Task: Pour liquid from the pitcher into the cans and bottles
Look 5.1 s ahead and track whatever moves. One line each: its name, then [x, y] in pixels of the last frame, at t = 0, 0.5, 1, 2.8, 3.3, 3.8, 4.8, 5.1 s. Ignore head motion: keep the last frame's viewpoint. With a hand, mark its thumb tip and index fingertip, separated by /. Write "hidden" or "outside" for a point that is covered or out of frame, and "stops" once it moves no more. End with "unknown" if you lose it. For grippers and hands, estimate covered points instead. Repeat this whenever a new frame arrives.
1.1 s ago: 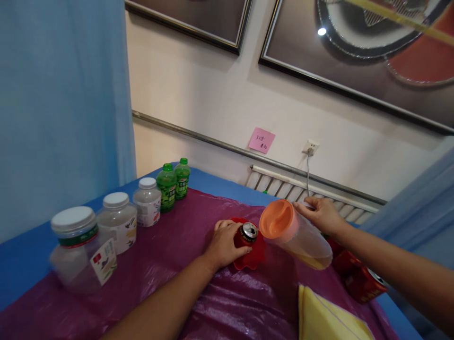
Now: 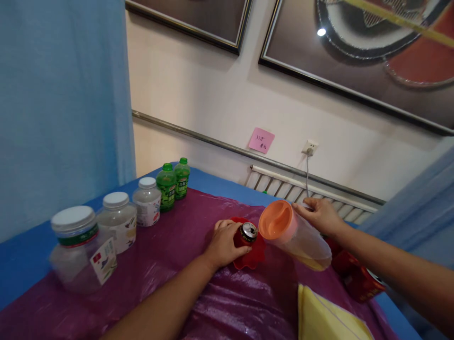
red can with dark rim: [246, 236] [246, 236] [246, 237] [246, 236] [248, 237] [253, 234] [391, 299] [393, 300]
left hand: [251, 251]/[248, 227] [250, 251]/[248, 227] [251, 252]/[248, 227] [250, 246]/[247, 224] [252, 249]/[249, 224] [250, 243]/[252, 222] [252, 233]/[249, 218] [251, 234]/[249, 220]
right hand: [293, 206]/[312, 215] [293, 206]/[312, 215] [293, 206]/[312, 216] [331, 225]/[325, 239] [283, 265]/[290, 245] [250, 245]/[258, 224] [385, 287]/[401, 292] [384, 287]/[401, 293]

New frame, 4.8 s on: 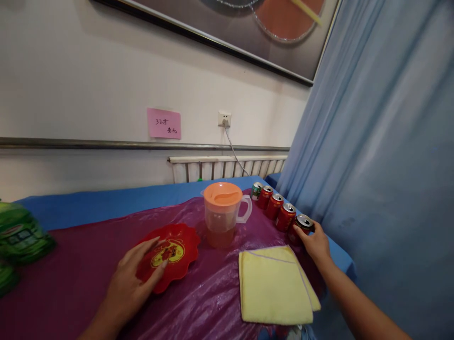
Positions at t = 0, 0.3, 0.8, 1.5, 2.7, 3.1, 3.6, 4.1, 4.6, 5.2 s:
clear bottle with green neck band and white tag: hidden hidden hidden hidden hidden outside [141, 262] [144, 263] stops
white bottle cap: hidden hidden hidden hidden hidden outside [193, 255] [198, 261] [196, 263] [196, 265]
left hand: [164, 259]/[159, 241] [164, 260]/[160, 243] [154, 265]/[154, 249] [116, 269]/[118, 260] unknown
right hand: [295, 225]/[306, 220] [295, 225]/[306, 220] outside/[186, 318] outside outside outside [193, 271]/[200, 252] [191, 268]/[197, 264] [188, 272]/[196, 267] [189, 273]/[195, 269]

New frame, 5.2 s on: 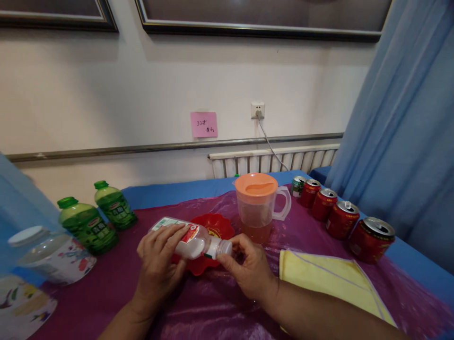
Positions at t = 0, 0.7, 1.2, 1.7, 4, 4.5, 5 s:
clear pitcher with orange lid: [256, 207] [256, 207] [256, 207] [256, 207] [242, 208] [220, 194] [206, 195]
white bottle cap: [225, 250] [224, 252] [224, 247] [225, 247] [224, 317] stops
right hand: [219, 257]/[226, 255] [218, 260]/[225, 258] [215, 271]/[228, 230] [220, 265]/[225, 233] [255, 168]/[271, 184] [222, 146]/[248, 157] [204, 150]/[236, 152]

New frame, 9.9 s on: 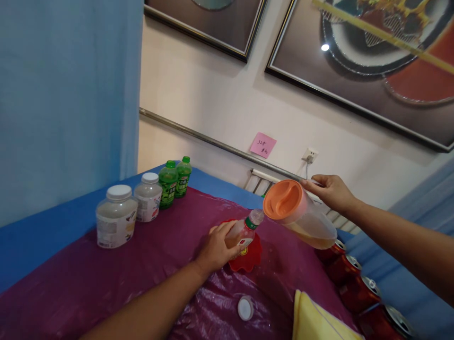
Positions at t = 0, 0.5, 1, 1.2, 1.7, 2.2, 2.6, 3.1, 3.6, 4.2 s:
clear pitcher with orange lid: [299, 214] [299, 214] [299, 214] [298, 214] [298, 214] [298, 216] [297, 214] [295, 220] [295, 238] [312, 242]
right hand: [298, 182]/[322, 190] [298, 182]/[323, 191] [299, 182]/[323, 191] [299, 183]/[322, 191] [299, 182]/[322, 191] [299, 184]/[323, 192] [299, 184]/[322, 193] [307, 190]/[318, 204] [318, 220]/[322, 236] [348, 248]/[345, 246]

